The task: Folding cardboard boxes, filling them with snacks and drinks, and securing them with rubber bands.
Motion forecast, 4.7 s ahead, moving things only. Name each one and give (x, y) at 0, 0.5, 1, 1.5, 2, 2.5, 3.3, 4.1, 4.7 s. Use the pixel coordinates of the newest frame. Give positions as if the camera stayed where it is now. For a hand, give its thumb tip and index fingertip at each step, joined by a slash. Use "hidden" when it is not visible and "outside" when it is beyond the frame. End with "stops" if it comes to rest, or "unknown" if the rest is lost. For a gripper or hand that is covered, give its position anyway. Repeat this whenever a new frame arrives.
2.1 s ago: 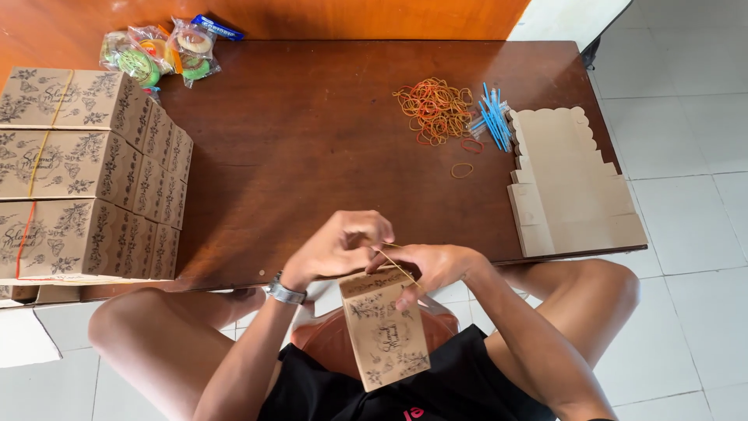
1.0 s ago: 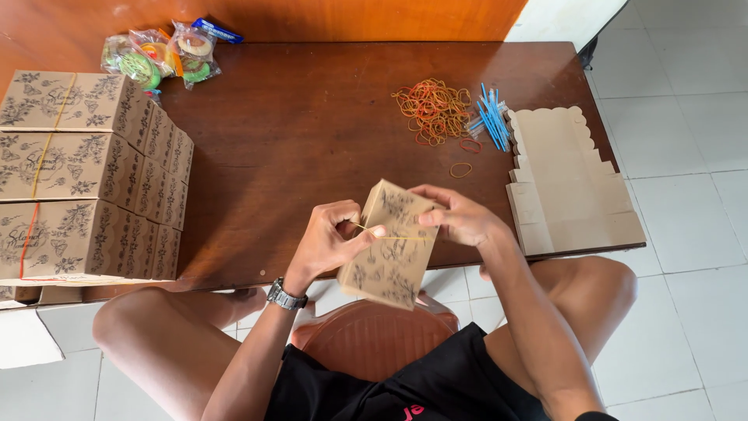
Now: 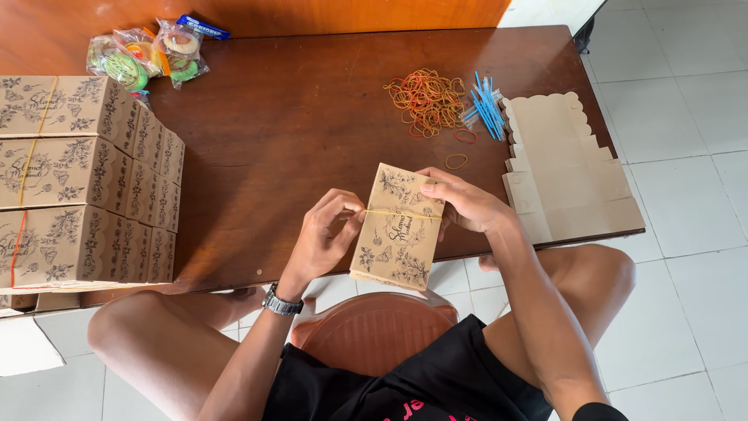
floral printed cardboard box: (399, 227) (390, 224) (347, 194) (365, 212) (360, 210) (364, 214) (372, 232) (372, 218) (384, 191)
yellow rubber band: (401, 214) (392, 211) (347, 191) (368, 199) (363, 205) (368, 210) (377, 230) (374, 213) (387, 185)
left hand: (361, 215)/(362, 217) (381, 223)/(362, 181) (333, 191)/(314, 169) (355, 211)/(335, 172) (344, 211)/(332, 171) (345, 215)/(337, 174) (365, 227)/(361, 184) (360, 199)/(359, 193) (354, 208)/(346, 188)
right hand: (423, 190)/(408, 185) (408, 175)/(407, 181) (448, 160)/(448, 172) (407, 206)/(403, 199) (404, 211)/(404, 211) (412, 221)/(414, 222) (397, 200)/(392, 187) (397, 190)/(397, 187) (421, 185)/(422, 183)

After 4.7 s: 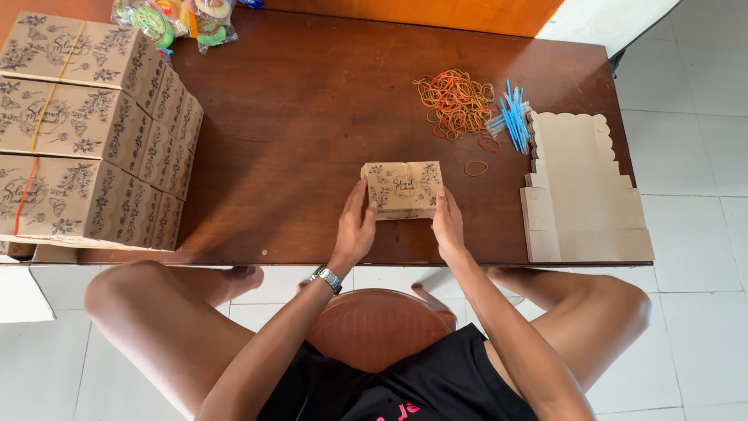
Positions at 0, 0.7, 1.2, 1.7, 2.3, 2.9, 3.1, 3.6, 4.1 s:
floral printed cardboard box: (403, 189) (398, 191) (402, 190) (392, 187) (152, 49) outside (10, 13) (23, 20) (27, 22)
yellow rubber band: (407, 184) (406, 187) (411, 190) (398, 190) (102, 43) outside outside outside outside
left hand: (372, 203)/(365, 181) (369, 192)/(361, 174) (379, 192)/(363, 173) (381, 189)/(343, 212) (107, 42)/(62, 68) outside outside outside outside
right hand: (441, 188)/(440, 187) (432, 188)/(436, 169) (440, 190)/(443, 172) (428, 190)/(436, 173) (393, 222)/(399, 202) stops

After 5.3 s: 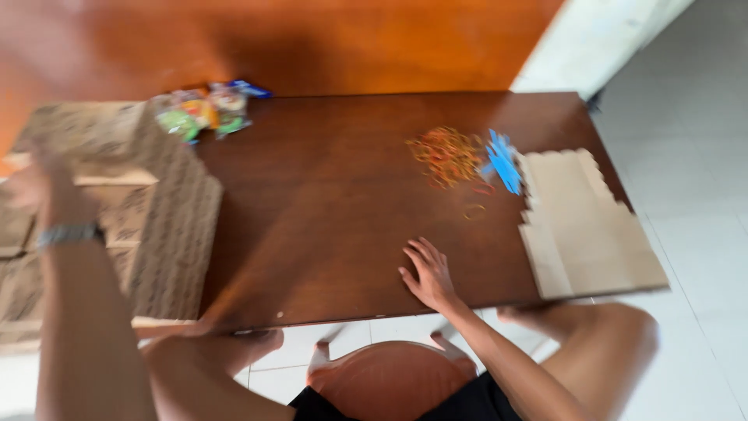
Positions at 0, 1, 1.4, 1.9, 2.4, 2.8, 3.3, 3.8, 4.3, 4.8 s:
flat scalloped cardboard box blank: (579, 225) (580, 228) (577, 227) (571, 214) (597, 202) (439, 221) (362, 234) (370, 236) (371, 224) (379, 234)
left hand: (32, 132)/(35, 167) (309, 291)/(305, 266) (309, 287)/(304, 266) (307, 286)/(305, 269) (310, 285)/(306, 268) (316, 286)/(303, 277) (343, 275)/(342, 254) (354, 317)/(359, 282) (350, 280)/(352, 279) (353, 282)/(360, 267)
right hand: (402, 268)/(405, 250) (535, 253)/(545, 244) (570, 248)/(570, 248) (596, 236)/(592, 239) (609, 209)/(611, 203) (404, 232)/(401, 227) (356, 280)/(358, 257) (407, 303)/(409, 274) (408, 279)/(411, 275) (414, 270)/(415, 264)

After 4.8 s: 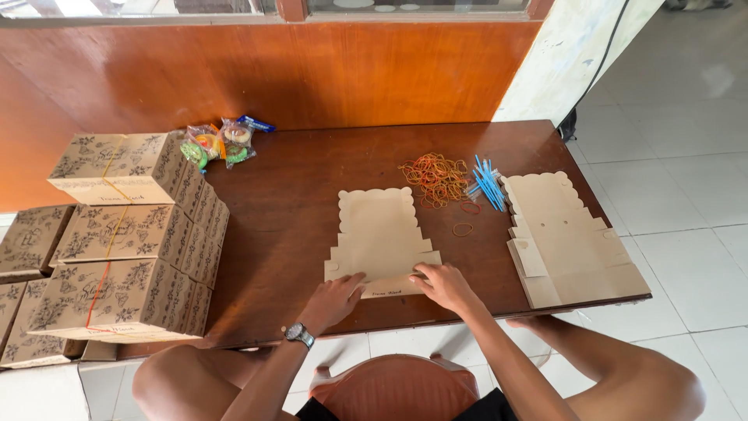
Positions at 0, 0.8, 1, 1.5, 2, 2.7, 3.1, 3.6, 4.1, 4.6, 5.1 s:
left hand: (359, 291)/(364, 278) (382, 299)/(376, 287) (380, 288)/(370, 285) (388, 292)/(369, 281) (368, 292)/(363, 285) (337, 295)/(337, 295) (417, 303)/(412, 283) (397, 306)/(384, 283) (366, 310)/(347, 287) (367, 309)/(347, 286) (365, 311)/(343, 291)
right hand: (415, 279)/(416, 274) (390, 285)/(405, 274) (389, 285)/(405, 274) (390, 285)/(405, 271) (400, 285)/(406, 270) (424, 283)/(421, 274) (427, 283)/(421, 275) (424, 283)/(419, 275) (361, 301)/(363, 285) (366, 313)/(371, 286) (412, 298)/(420, 282)

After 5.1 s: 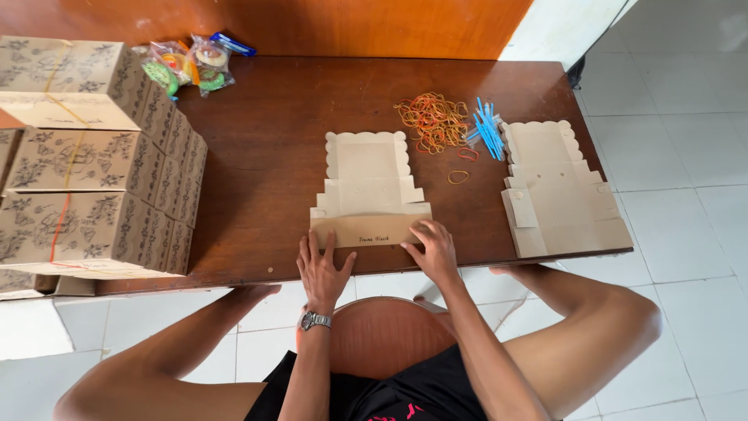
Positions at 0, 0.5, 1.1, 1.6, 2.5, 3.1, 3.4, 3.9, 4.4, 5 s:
flat scalloped cardboard box blank: (369, 193) (373, 200) (374, 205) stops
left hand: (354, 256)/(332, 235) (347, 262)/(334, 236) (333, 252)/(333, 240) (324, 222)/(323, 226) (325, 227)/(317, 227) (374, 226)/(367, 207) (377, 222)/(363, 200) (378, 224)/(360, 199) (376, 224)/(360, 199) (400, 223)/(389, 203)
right hand: (403, 244)/(411, 229) (404, 252)/(408, 233) (417, 234)/(419, 228) (410, 200)/(418, 197) (401, 212)/(407, 200) (398, 217)/(404, 198) (397, 217)/(407, 198) (394, 214)/(404, 199) (392, 207)/(386, 196) (415, 204)/(412, 196)

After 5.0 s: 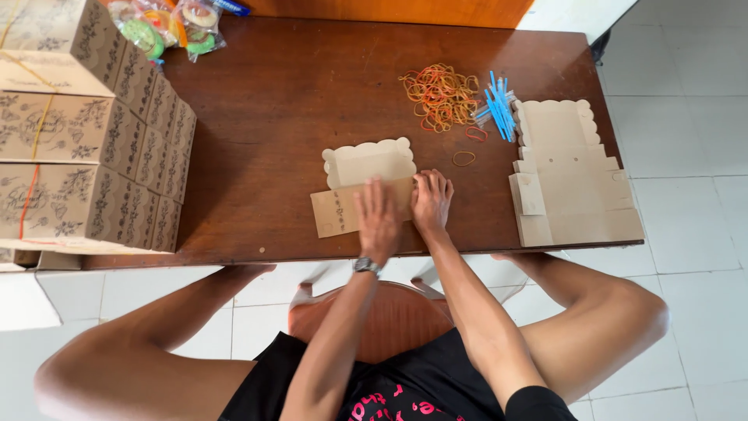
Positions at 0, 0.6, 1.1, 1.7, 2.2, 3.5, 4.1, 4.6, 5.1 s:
flat scalloped cardboard box blank: (372, 189) (371, 188) (372, 188) (375, 191) (380, 194) (381, 200) stops
left hand: (401, 208)/(390, 186) (383, 217)/(373, 194) (343, 227)/(336, 203) (383, 234)/(379, 217) stops
right hand: (418, 188)/(414, 179) (416, 187)/(415, 179) (417, 188)/(415, 180) (412, 187)/(418, 181) (375, 182)/(371, 146) (368, 182)/(370, 165) (365, 187)/(350, 164) (361, 186)/(351, 168) (355, 188)/(363, 166)

